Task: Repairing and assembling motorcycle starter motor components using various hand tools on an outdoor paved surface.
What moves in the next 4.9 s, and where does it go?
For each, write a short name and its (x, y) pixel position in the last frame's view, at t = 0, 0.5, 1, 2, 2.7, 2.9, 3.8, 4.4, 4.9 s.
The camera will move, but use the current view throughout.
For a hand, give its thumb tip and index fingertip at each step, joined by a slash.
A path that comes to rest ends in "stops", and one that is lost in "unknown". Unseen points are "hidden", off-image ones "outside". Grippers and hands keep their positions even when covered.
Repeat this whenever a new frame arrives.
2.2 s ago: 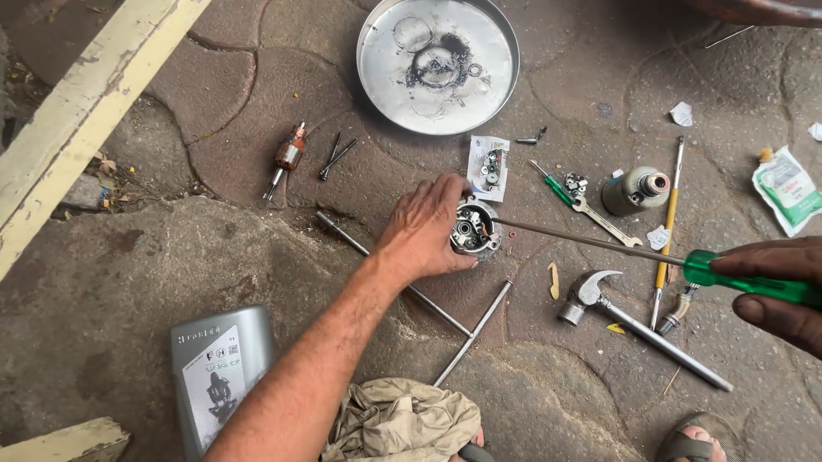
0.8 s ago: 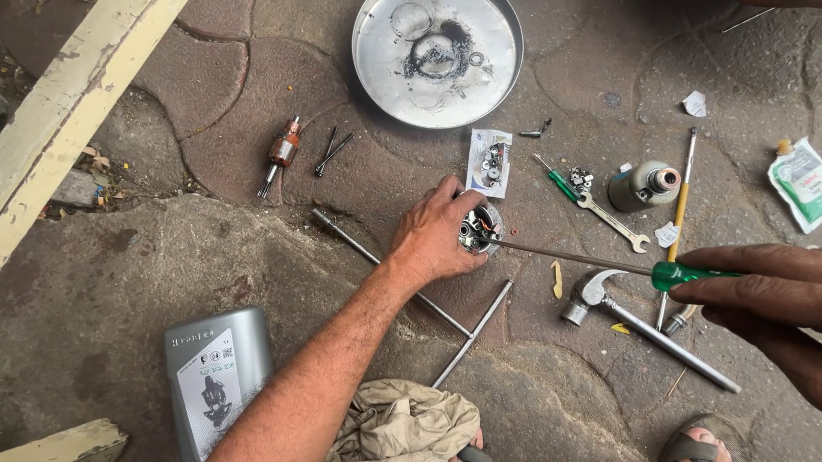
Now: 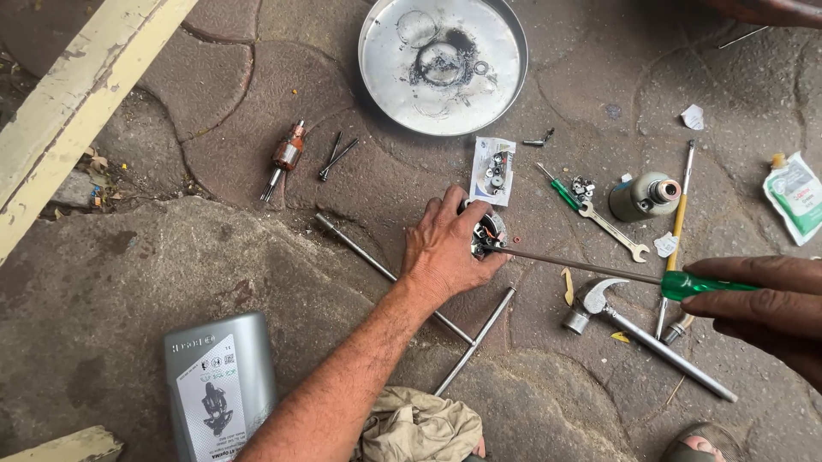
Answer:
long green-handled screwdriver: (652, 281) (657, 279) (626, 273) (656, 327) (613, 305) (618, 303) (633, 350) (637, 335) (607, 288)
starter motor end cap with brush holder: (485, 235) (488, 232) (485, 238) (492, 239) (479, 245) (480, 240) (484, 250) (482, 248) (469, 253)
right hand: (722, 325)/(684, 304) (732, 318)/(698, 308) (704, 321)/(644, 288) (714, 380)/(678, 346) (722, 403)/(632, 298) (724, 357)/(639, 294) (695, 418)/(669, 353) (704, 406)/(662, 333) (719, 330)/(646, 284)

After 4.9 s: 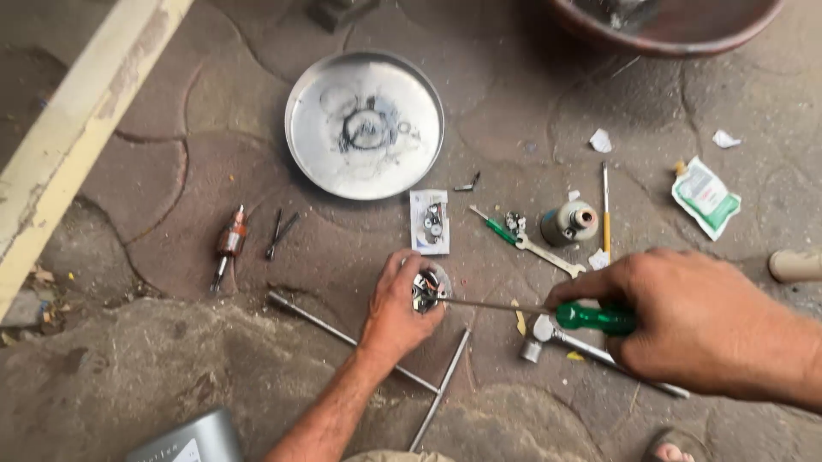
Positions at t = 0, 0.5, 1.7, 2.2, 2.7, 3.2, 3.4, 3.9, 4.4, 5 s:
long green-handled screwdriver: (537, 309) (584, 310) (561, 306) (514, 295) (549, 316) (573, 306) (563, 307) (572, 325) (556, 318) (574, 324)
starter motor end cap with brush holder: (426, 290) (429, 268) (427, 266) (423, 269) (421, 269) (429, 275) (429, 273) (426, 269) (424, 282) (427, 262)
left hand: (444, 292)/(431, 256) (452, 296)/(420, 227) (451, 293)/(419, 224) (452, 285)/(400, 235) (434, 300)/(399, 261) (436, 312)/(424, 243) (427, 313)/(419, 239) (438, 306)/(425, 226) (438, 320)/(425, 246) (447, 294)/(434, 225)
right hand: (629, 334)/(570, 300) (633, 352)/(607, 304) (614, 344)/(578, 303) (573, 340)/(536, 305) (625, 360)/(561, 322) (610, 335)/(598, 304) (634, 338)/(590, 303) (624, 361)/(596, 344) (599, 354)/(588, 338) (633, 372)/(610, 336)

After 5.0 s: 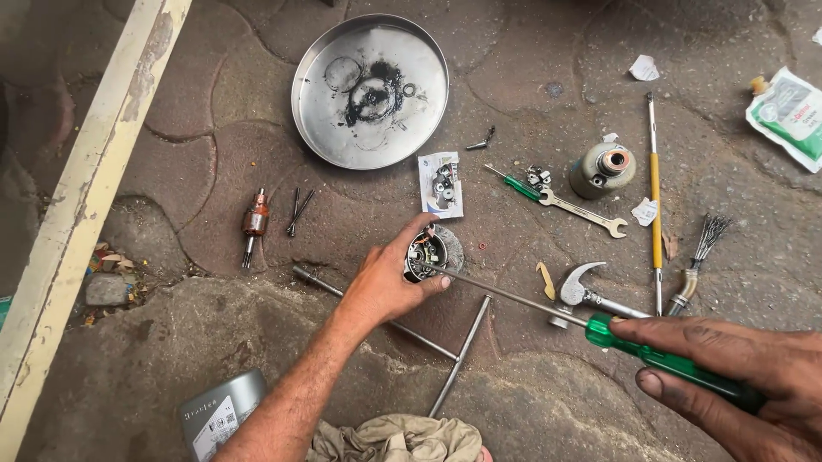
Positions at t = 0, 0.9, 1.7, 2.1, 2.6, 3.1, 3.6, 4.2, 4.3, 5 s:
long green-handled screwdriver: (578, 322) (563, 335) (555, 304) (524, 278) (564, 330) (567, 350) (532, 308) (557, 292) (557, 293) (555, 279)
left hand: (446, 289)/(432, 216) (443, 296)/(433, 217) (444, 294)/(426, 216) (443, 295)/(419, 222) (434, 293)/(415, 225) (434, 295)/(416, 227) (439, 294)/(422, 228) (445, 252)/(426, 225) (447, 251)/(428, 222) (438, 251)/(425, 223)
right hand: (647, 380)/(621, 337) (631, 398)/(604, 349) (666, 341)/(591, 316) (600, 324)/(555, 283) (603, 397)/(592, 358) (588, 427)/(591, 382) (575, 367)/(549, 338) (608, 343)/(582, 307) (607, 339)/(581, 303) (631, 321)/(578, 294)

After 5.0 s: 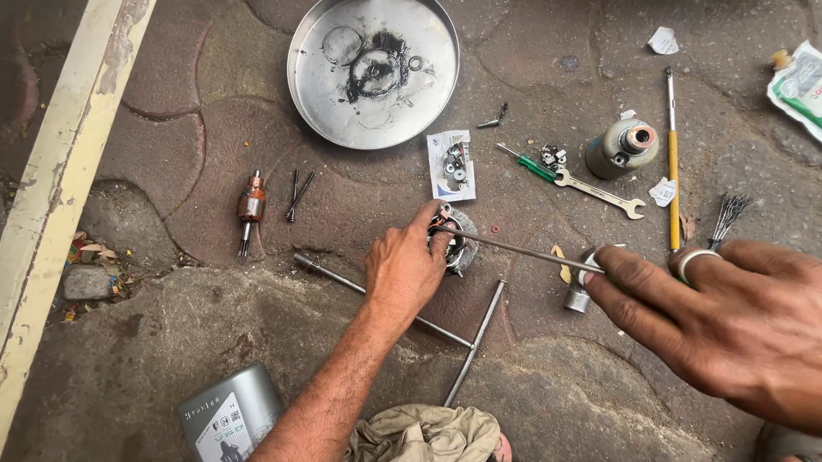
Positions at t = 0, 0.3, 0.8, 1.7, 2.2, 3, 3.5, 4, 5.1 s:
long green-handled screwdriver: (584, 267) (551, 227) (590, 228) (618, 254) (675, 254) stops
starter motor end cap with brush holder: (446, 240) (447, 241) (451, 243) (441, 239) (439, 288) (498, 227) (508, 244) (514, 238) (518, 238)
left hand: (450, 236)/(435, 207) (476, 264)/(437, 204) (465, 255)/(437, 209) (454, 261)/(422, 211) (472, 348)/(430, 254) (505, 261)/(484, 210) (492, 237)/(488, 212) (515, 241)/(505, 203) (484, 220)/(518, 228)
right hand: (661, 309)/(604, 281) (617, 257)/(571, 222) (657, 276)/(602, 242) (662, 294)/(636, 258) (561, 254)/(526, 192) (525, 205)/(507, 192) (545, 229)/(530, 212) (550, 228)/(542, 213) (556, 233)/(540, 211)

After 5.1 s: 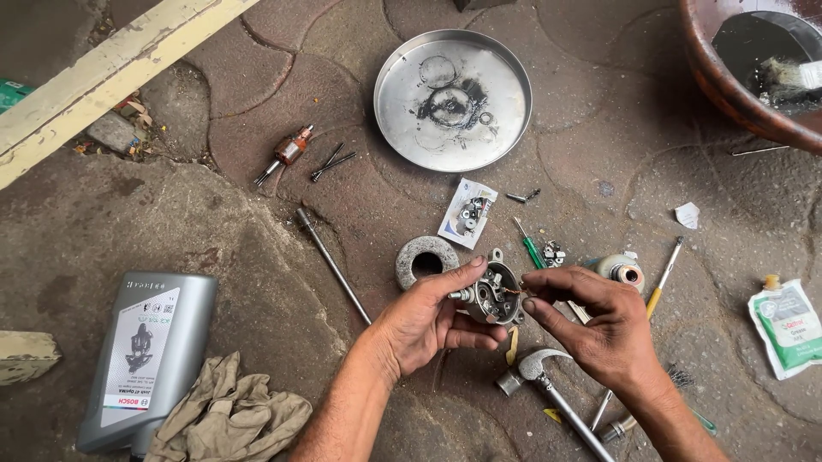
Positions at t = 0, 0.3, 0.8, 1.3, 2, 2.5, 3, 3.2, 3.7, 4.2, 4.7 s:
left hand: (478, 259)/(501, 287) (475, 255)/(501, 287) (475, 261)/(507, 289) (471, 270)/(498, 286) (462, 275)/(491, 282) (465, 279)/(490, 284) (467, 277)/(479, 279) (468, 275)/(491, 281) (472, 274)/(495, 282) (474, 278)/(498, 284) (472, 285)/(478, 266)
right hand: (529, 309)/(526, 283) (532, 309)/(530, 284) (530, 314)/(527, 290) (511, 314)/(509, 284) (505, 313)/(515, 289) (494, 315)/(496, 290) (491, 318)/(498, 288) (493, 318)/(490, 294) (498, 315)/(501, 296) (510, 317)/(510, 291) (498, 305)/(499, 291)

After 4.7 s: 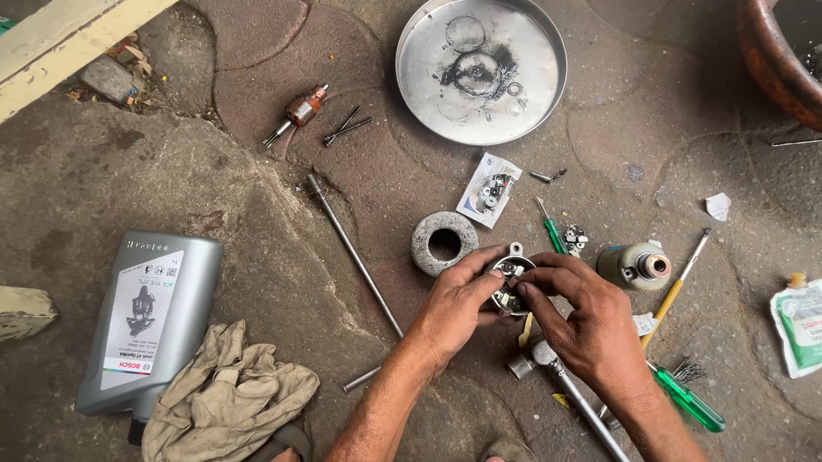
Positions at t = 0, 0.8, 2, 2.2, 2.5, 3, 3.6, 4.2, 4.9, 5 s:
starter motor end cap with brush holder: (512, 285) (508, 289) (494, 273) (481, 268) (452, 249) (447, 245) (454, 245) stops
left hand: (499, 271)/(502, 252) (488, 278)/(493, 249) (481, 283)/(455, 233) (471, 292)/(458, 244) (439, 271)/(417, 244) (431, 258)/(433, 241) (435, 262)/(431, 249) (428, 266)/(431, 261) (439, 276)/(429, 260) (440, 281)/(431, 257)
right hand: (525, 293)/(526, 279) (524, 291)/(528, 278) (515, 277)/(504, 252) (509, 262)/(482, 243) (480, 246)/(458, 227) (466, 249)/(458, 231) (455, 276)/(446, 255) (448, 299)/(445, 262) (447, 295)/(446, 253) (448, 295)/(446, 253)

